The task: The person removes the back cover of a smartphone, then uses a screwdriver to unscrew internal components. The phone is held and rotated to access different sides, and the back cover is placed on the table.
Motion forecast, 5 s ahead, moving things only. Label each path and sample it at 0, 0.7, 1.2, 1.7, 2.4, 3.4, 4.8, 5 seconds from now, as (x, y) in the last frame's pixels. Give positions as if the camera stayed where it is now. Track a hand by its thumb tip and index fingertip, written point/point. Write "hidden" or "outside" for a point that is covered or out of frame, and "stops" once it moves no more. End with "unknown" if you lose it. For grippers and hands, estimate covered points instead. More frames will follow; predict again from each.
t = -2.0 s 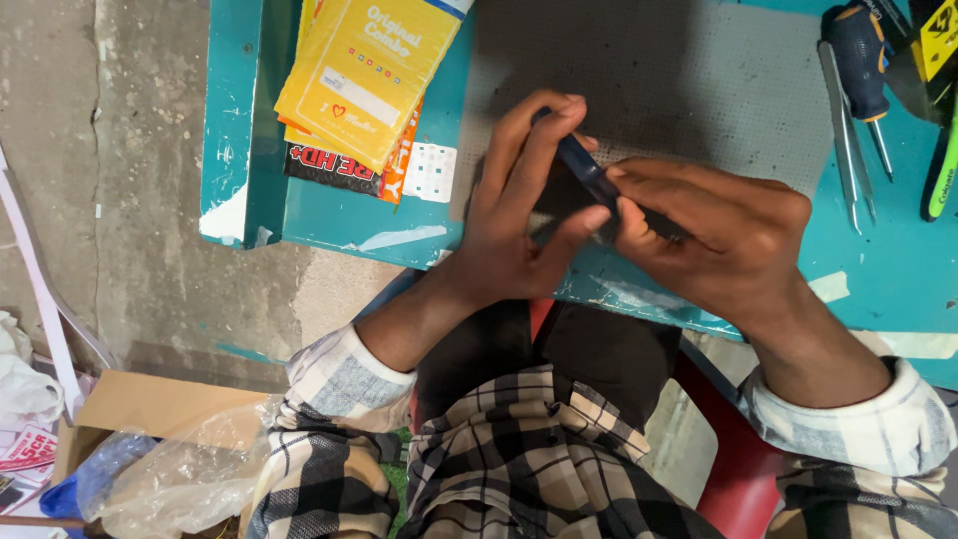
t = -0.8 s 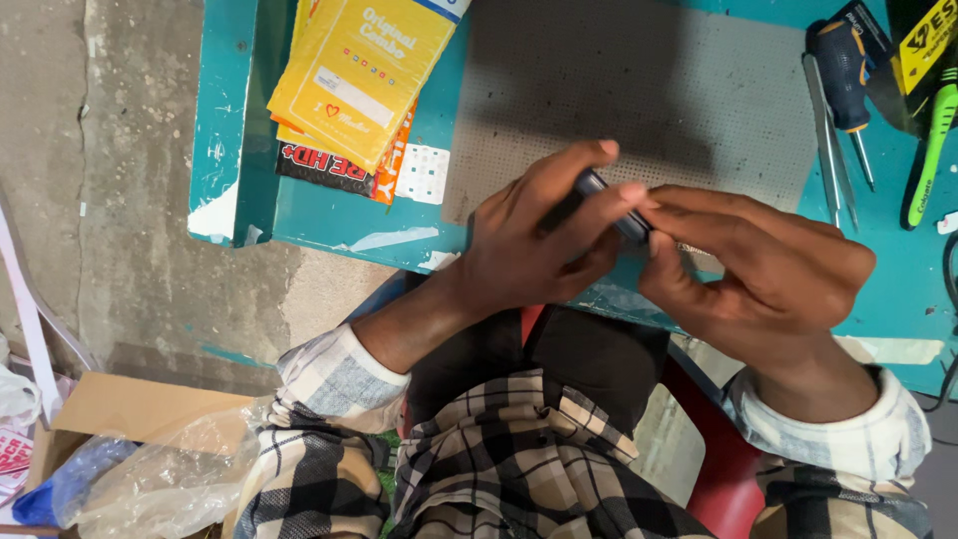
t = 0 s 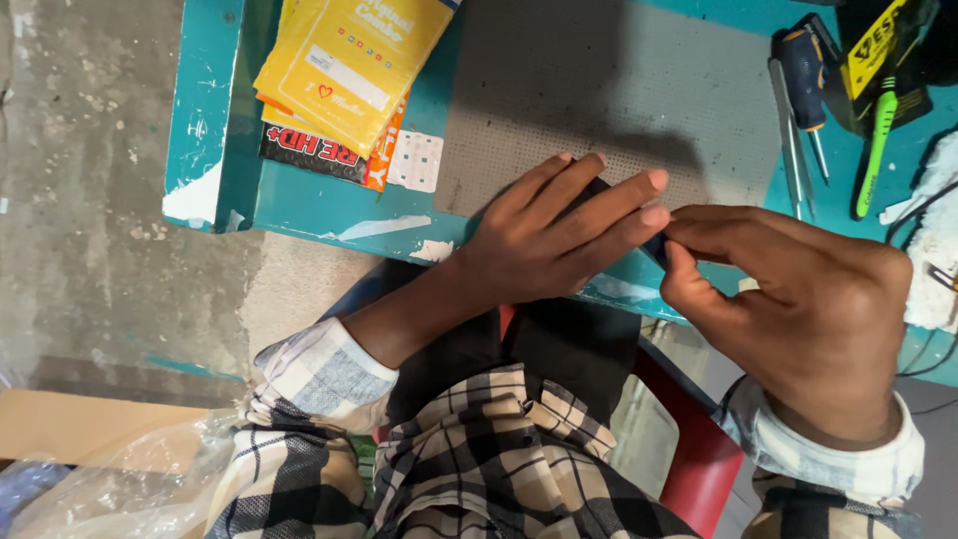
dark blue smartphone body: (636, 225) (650, 226) (554, 129) (546, 146) (542, 132) (534, 131) (549, 144) (586, 138)
dark blue phone back cover: hidden (667, 221) (567, 133) (602, 110) (651, 72) (661, 52) stops
left hand: (622, 226)/(653, 205) (615, 208)/(647, 164) (573, 163)/(515, 35) (553, 168)/(527, 59) (548, 162)/(480, 34) (545, 161)/(471, 44) (554, 176)/(476, 103) (559, 173)/(519, 122)
right hand: (670, 244)/(681, 223) (691, 219)/(698, 196) (601, 190)/(597, 109) (633, 165)/(607, 118) (684, 122)/(680, 122) (736, 164)/(721, 173) (619, 193)/(632, 113) (653, 151)/(647, 95)

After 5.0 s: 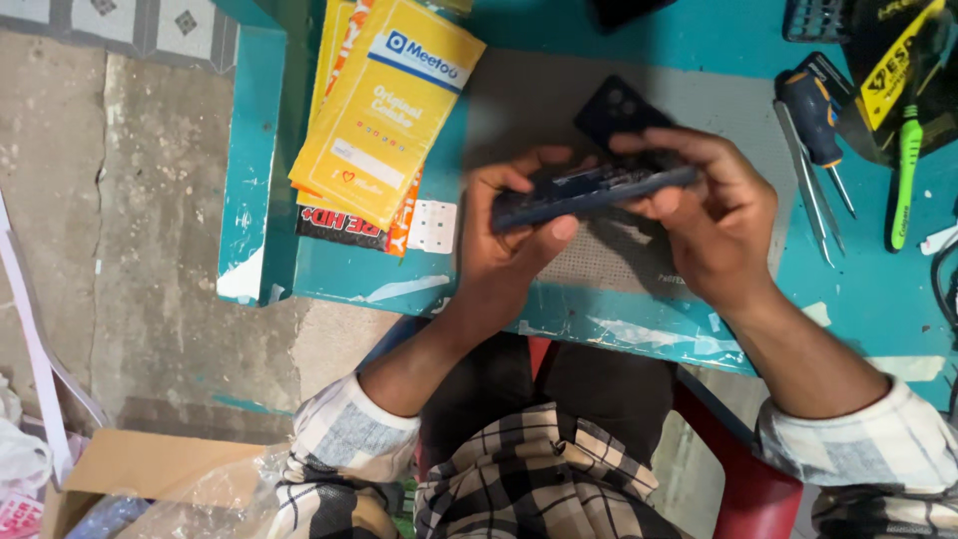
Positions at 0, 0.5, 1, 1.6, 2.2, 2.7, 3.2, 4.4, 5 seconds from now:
dark blue smartphone body: (593, 192) (637, 195) (624, 214) (635, 242) (594, 232) (565, 247) (573, 205) (576, 196) (574, 190)
dark blue phone back cover: (626, 120) (626, 120) (626, 120) (626, 120) (626, 120) (643, 149) (705, 89) (720, 97) (720, 97)
dark blue and orange screwdriver: (816, 127) (816, 127) (816, 127) (816, 127) (816, 127) (816, 127) (816, 120) (783, 125) (725, 193)
left hand: (568, 227)/(528, 182) (591, 243)/(600, 213) (587, 246)/(593, 210) (606, 287)/(613, 261) (615, 317)/(637, 296) (543, 293)/(552, 197) (571, 251)/(564, 171) (575, 236)/(564, 170) (572, 226)/(559, 163)
right hand: (659, 201)/(651, 145) (639, 212)/(662, 138) (618, 224)/(629, 172) (648, 226)/(657, 220) (666, 264)/(713, 252) (688, 162)/(695, 162) (688, 136)/(718, 91) (722, 152)/(843, 84) (694, 219)/(768, 165)

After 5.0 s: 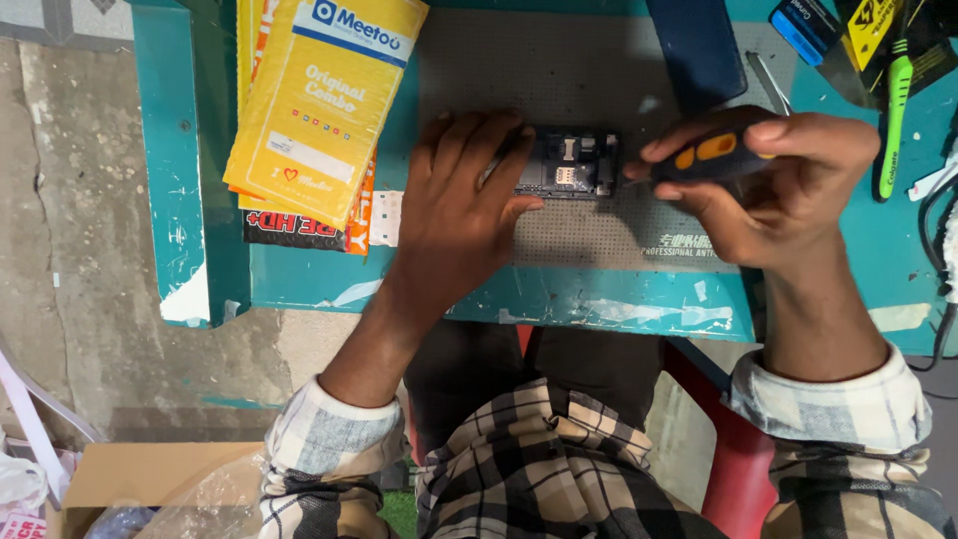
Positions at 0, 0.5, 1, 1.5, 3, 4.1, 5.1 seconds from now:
dark blue and orange screwdriver: (707, 156) (698, 165) (692, 167) (695, 180) (690, 169) (685, 166) (682, 188)
right hand: (675, 186)/(752, 124) (674, 193)/(745, 131) (655, 192)/(729, 136) (648, 188)/(740, 155) (634, 182)/(729, 145) (626, 185)/(718, 137) (650, 191)/(725, 174)

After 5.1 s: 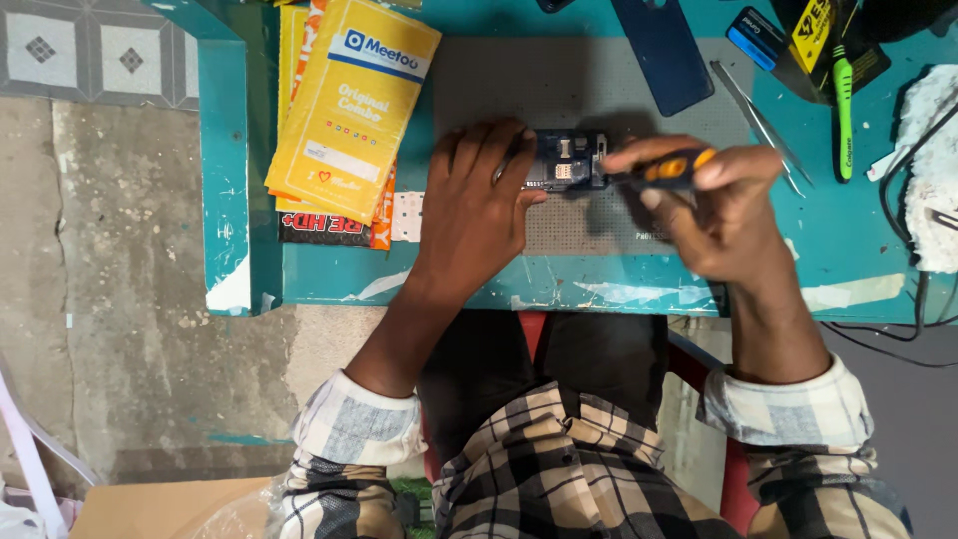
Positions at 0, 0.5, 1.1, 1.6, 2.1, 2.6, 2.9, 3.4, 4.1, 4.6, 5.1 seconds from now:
dark blue and orange screwdriver: (666, 169) (663, 156) (686, 149) (670, 154) (661, 158) (646, 163) (664, 153) (658, 147) (661, 155) (669, 149) (660, 157)
left hand: (541, 193)/(531, 140) (543, 195)/(530, 140) (540, 192)/(528, 139) (538, 193)/(528, 137) (557, 196)/(539, 139) (598, 178)/(624, 181) (612, 182)/(621, 169) (612, 179)/(613, 171) (613, 179)/(615, 173) (615, 180)/(629, 161) (613, 179)/(615, 171)
right hand: (639, 184)/(701, 157) (654, 166)/(703, 137) (662, 157)/(729, 115) (635, 179)/(697, 136) (631, 188)/(684, 143) (650, 172)/(670, 142) (637, 179)/(697, 128) (638, 174)/(687, 124) (616, 191)/(684, 138) (651, 168)/(696, 121) (653, 172)/(689, 129)

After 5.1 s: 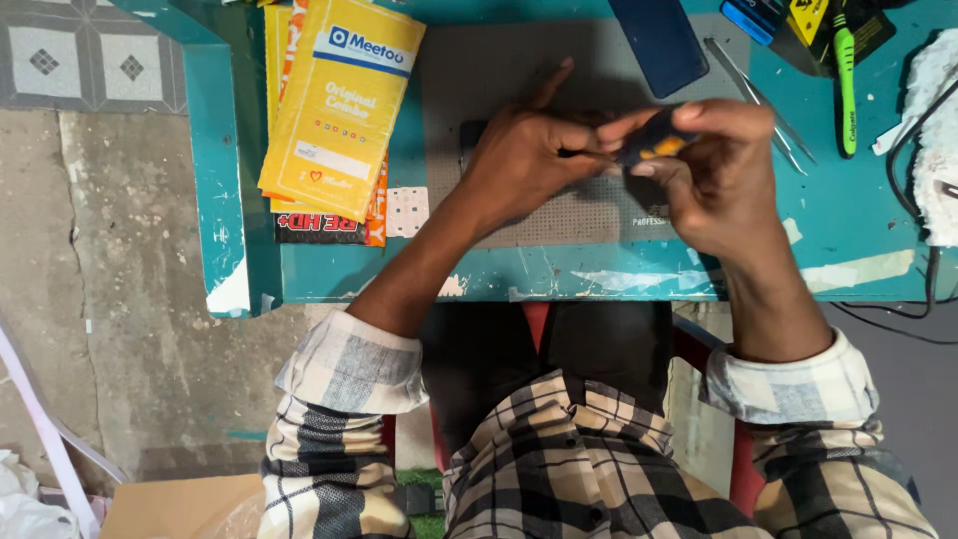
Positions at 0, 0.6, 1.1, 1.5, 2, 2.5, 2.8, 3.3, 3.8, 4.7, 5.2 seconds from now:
dark blue smartphone body: (534, 150) (535, 151) (535, 153) (534, 151) (533, 153) (533, 150) (536, 149) (536, 151) (564, 157) stops
dark blue and orange screwdriver: (654, 141) (655, 145) (656, 138) (656, 140) (675, 133) (655, 133) (661, 137) (660, 123) (667, 130) (769, 101) (757, 115)
left hand: (609, 165)/(611, 157) (615, 170)/(618, 162) (611, 168)/(621, 157) (610, 162)/(616, 146) (615, 171)/(622, 151) (612, 164)/(624, 149) (618, 170)/(621, 155) (610, 164)/(623, 149) (593, 124)/(606, 111) (586, 173)/(581, 123) (566, 203)/(558, 128)
right hand: (648, 156)/(681, 111) (655, 154)/(685, 117) (648, 147)/(686, 117) (619, 179)/(690, 124) (647, 147)/(708, 114) (622, 155)/(692, 103) (656, 144)/(691, 116) (627, 150)/(692, 100) (625, 173)/(697, 114) (703, 137)/(842, 66) (692, 146)/(833, 98)

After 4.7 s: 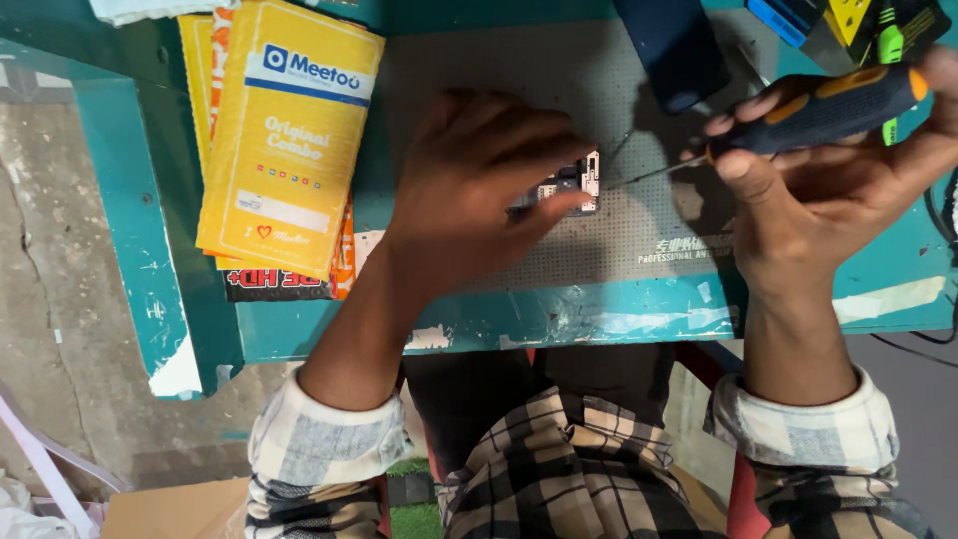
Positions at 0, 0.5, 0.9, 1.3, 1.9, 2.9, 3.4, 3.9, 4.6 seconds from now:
dark blue and orange screwdriver: (801, 120) (787, 140) (785, 179) (746, 168) (709, 156) (672, 140) (656, 143) (669, 134) (662, 130)
left hand: (585, 206)/(579, 148) (561, 230)/(551, 149) (563, 230)/(562, 154) (563, 237)/(561, 156) (565, 238)/(556, 159) (560, 242)/(547, 168) (557, 239)/(553, 167) (568, 247)/(555, 159) (599, 149)/(609, 137)
right hand: (718, 154)/(897, 87) (705, 165)/(888, 133) (707, 184)/(890, 193) (681, 173)/(832, 175) (650, 162)/(782, 134) (642, 168)/(709, 126) (630, 173)/(682, 124) (640, 157)/(703, 106) (639, 153)/(694, 109)

